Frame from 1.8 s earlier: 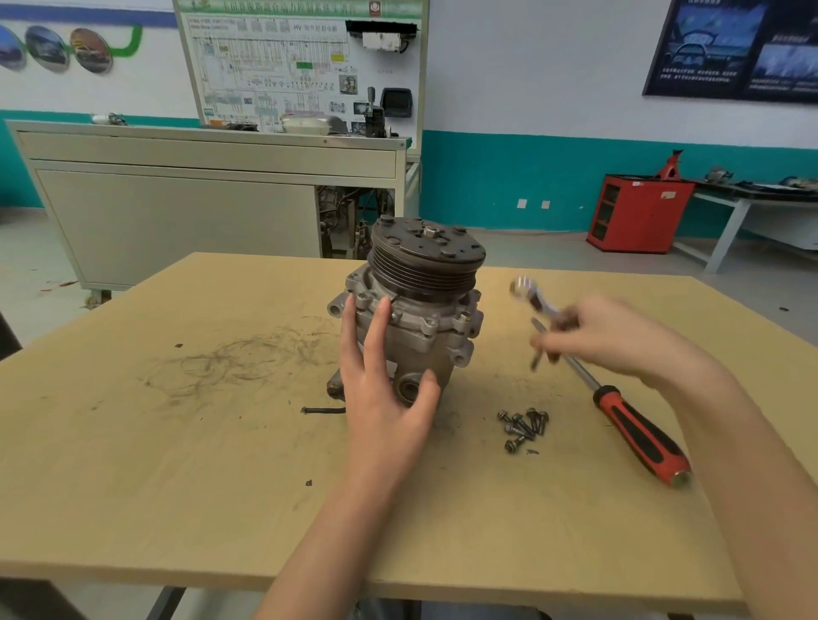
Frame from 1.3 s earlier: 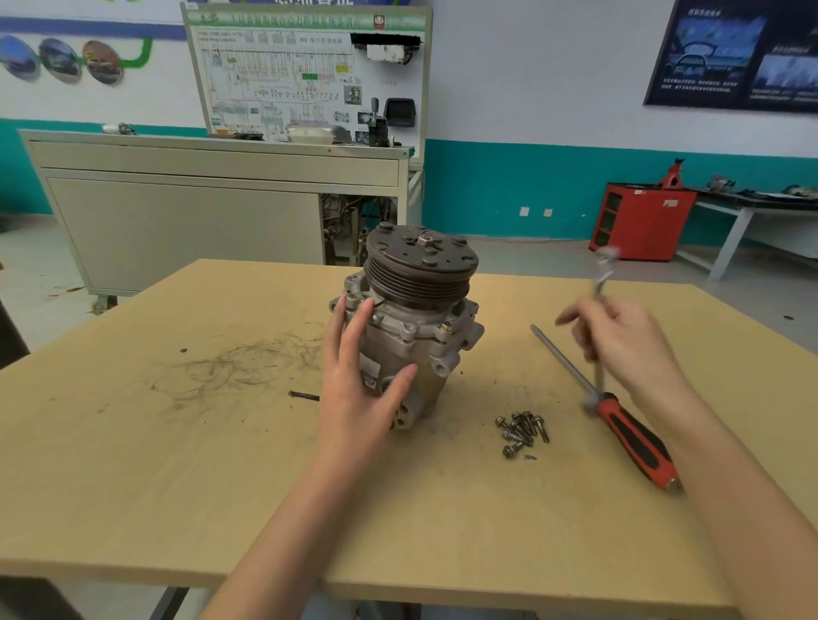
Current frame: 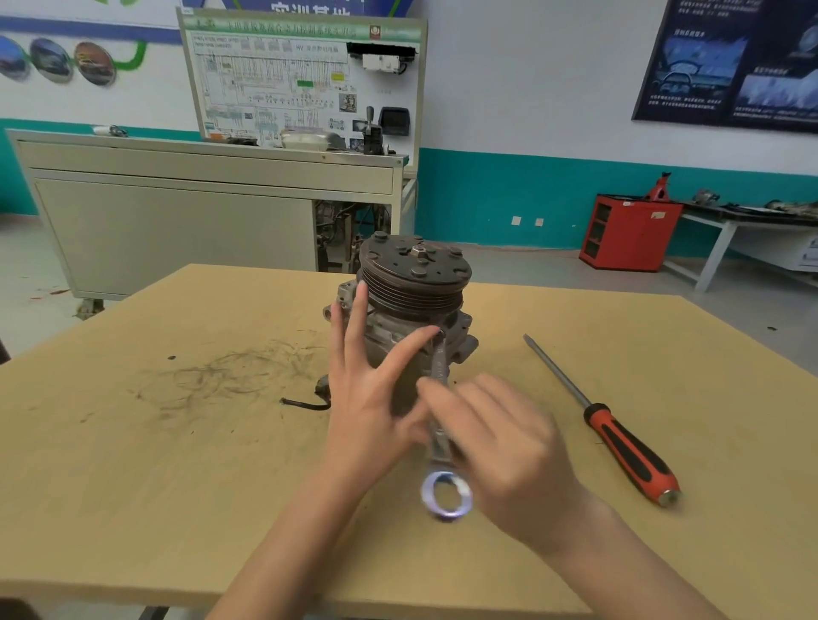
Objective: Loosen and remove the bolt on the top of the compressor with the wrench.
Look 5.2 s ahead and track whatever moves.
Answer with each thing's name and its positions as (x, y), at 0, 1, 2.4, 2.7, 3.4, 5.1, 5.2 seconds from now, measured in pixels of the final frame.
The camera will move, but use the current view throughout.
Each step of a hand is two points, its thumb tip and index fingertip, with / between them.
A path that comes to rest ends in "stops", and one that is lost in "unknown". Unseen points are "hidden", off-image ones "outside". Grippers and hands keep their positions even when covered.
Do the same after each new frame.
silver ring wrench: (441, 422) (503, 308) (550, 265) (415, 340) (513, 391) hidden (351, 338)
left hand: (432, 372)/(438, 321) (435, 382)/(399, 309) (429, 388)/(396, 317) (430, 381)/(394, 311) (423, 390)/(384, 315) unknown
right hand: (422, 392)/(427, 375) (469, 299)/(478, 312) (535, 241)/(519, 262) (408, 319)/(419, 334) (479, 373)/(458, 374) unknown

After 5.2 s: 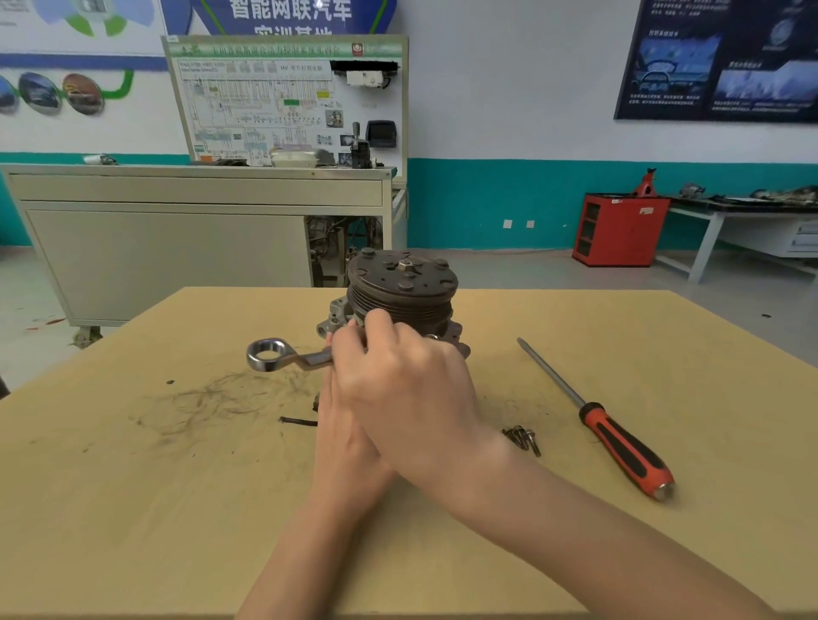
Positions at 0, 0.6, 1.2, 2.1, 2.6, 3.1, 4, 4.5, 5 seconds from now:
silver ring wrench: (343, 354) (324, 337) (346, 368) (476, 301) (388, 370) (459, 415) (459, 343) (549, 345) (568, 406)
small steel bolt: hidden (427, 344) (426, 344) (431, 342) (429, 343) (427, 345) (427, 353) (518, 367) hidden
right hand: (358, 341)/(358, 349) (347, 338)/(332, 351) (363, 348)/(365, 362) (490, 286)/(475, 287) (396, 345)/(405, 350) (427, 375)/(419, 374) (421, 356)/(419, 342) (511, 359)/(513, 364) (548, 392)/(550, 397)

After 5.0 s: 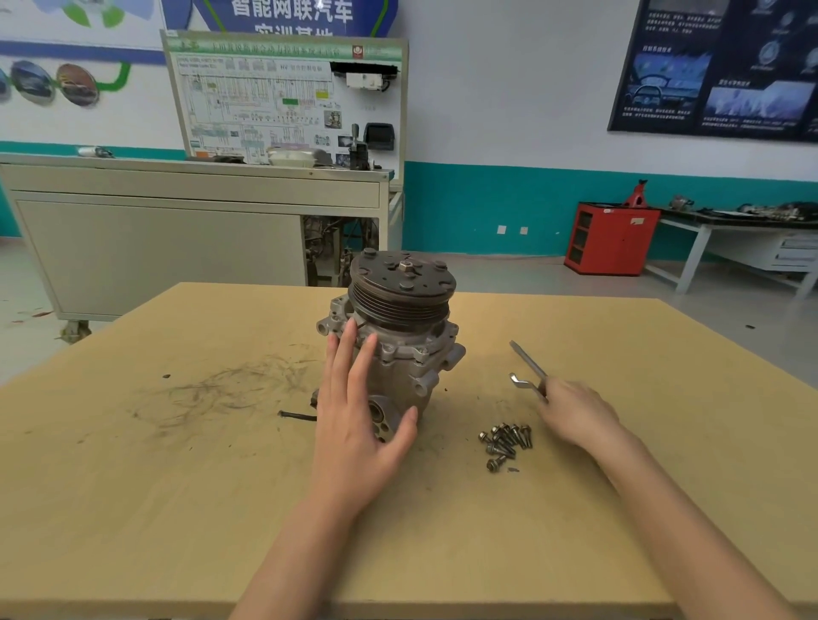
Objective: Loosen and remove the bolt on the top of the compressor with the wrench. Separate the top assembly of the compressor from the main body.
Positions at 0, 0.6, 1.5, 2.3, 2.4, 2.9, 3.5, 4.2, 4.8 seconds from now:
silver ring wrench: (560, 407) (552, 439) stops
compressor top assembly with dark pulley: (399, 302) (398, 306) (387, 265) (241, 172) (196, 197) (148, 347) (168, 357) stops
grey metal compressor main body: (391, 386) (391, 386) (391, 386) (391, 386) (391, 386) (391, 386) (391, 386) (373, 373) (381, 389)
left hand: (414, 402)/(375, 329) (395, 302)/(320, 218) (396, 264)/(361, 219) (238, 146)/(214, 105) (186, 171)/(169, 128) (143, 334)/(138, 294) (172, 349)/(141, 296) (330, 321)/(332, 324) (336, 404)/(325, 340)
right hand: (540, 394)/(542, 399) (418, 294)/(456, 229) (383, 260)/(422, 177) (241, 152)/(275, 54) (197, 175)/(226, 80) (127, 328)/(177, 245) (248, 190)/(274, 162) (402, 318)/(401, 336) (420, 402)/(413, 348)

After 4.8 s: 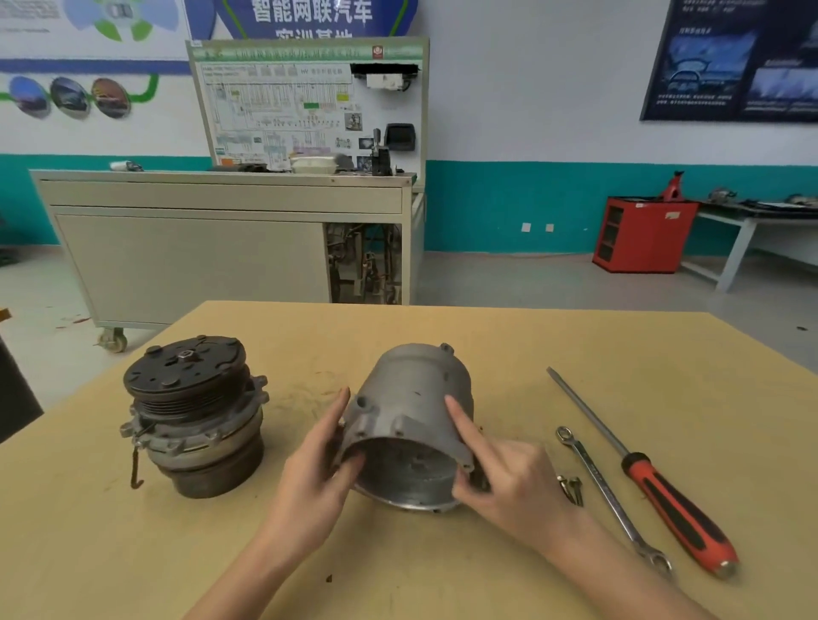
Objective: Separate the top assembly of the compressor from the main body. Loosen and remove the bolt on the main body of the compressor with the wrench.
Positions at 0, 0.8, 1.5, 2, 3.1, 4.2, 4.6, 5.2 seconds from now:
silver ring wrench: (610, 496) (610, 496) (604, 488) (609, 467) (547, 429) (575, 358) (541, 372) (538, 380)
grey metal compressor main body: (412, 426) (411, 421) (449, 459) (440, 462) (446, 469) stops
left hand: (366, 458)/(354, 387) (429, 381)/(414, 316) (509, 465)/(404, 349) (457, 462)/(421, 353) (451, 347)/(461, 363) (437, 371)/(452, 356) (528, 269)/(528, 283) (606, 343)/(585, 361)
right hand: (458, 459)/(449, 399) (460, 461)/(452, 419) (591, 469)/(613, 489) (597, 461)/(616, 480) (531, 433)/(508, 397) (547, 363)/(548, 350) (530, 374)/(535, 369) (528, 383)/(515, 372)

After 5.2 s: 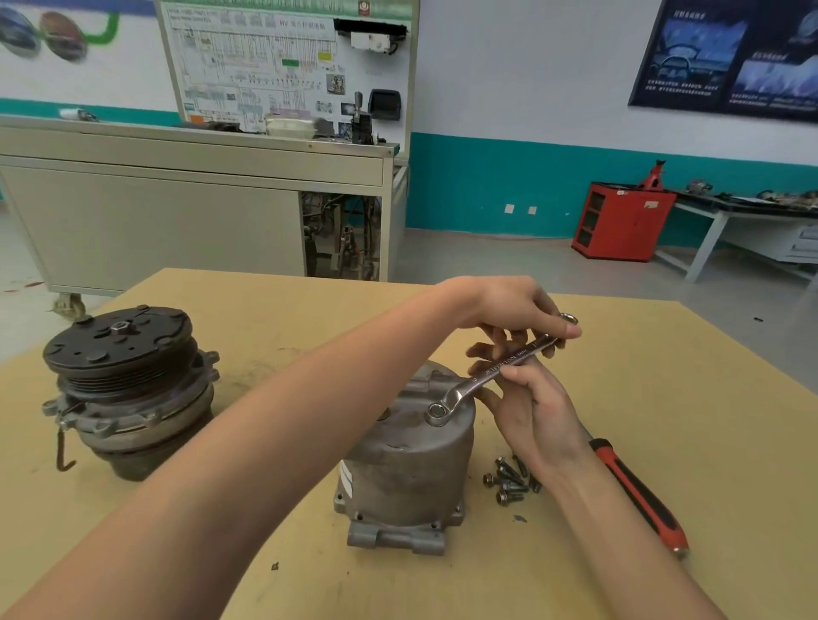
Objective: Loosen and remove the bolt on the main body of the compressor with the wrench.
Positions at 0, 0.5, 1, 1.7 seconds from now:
silver ring wrench: (504, 366) (405, 340) (375, 324) (361, 355)
left hand: (577, 328)/(554, 346) (402, 299)/(381, 279) (337, 264)/(337, 263) (323, 291)/(285, 291)
right hand: (495, 368)/(481, 356) (441, 423)/(431, 361) (440, 423)/(435, 355) (433, 401)/(421, 355)

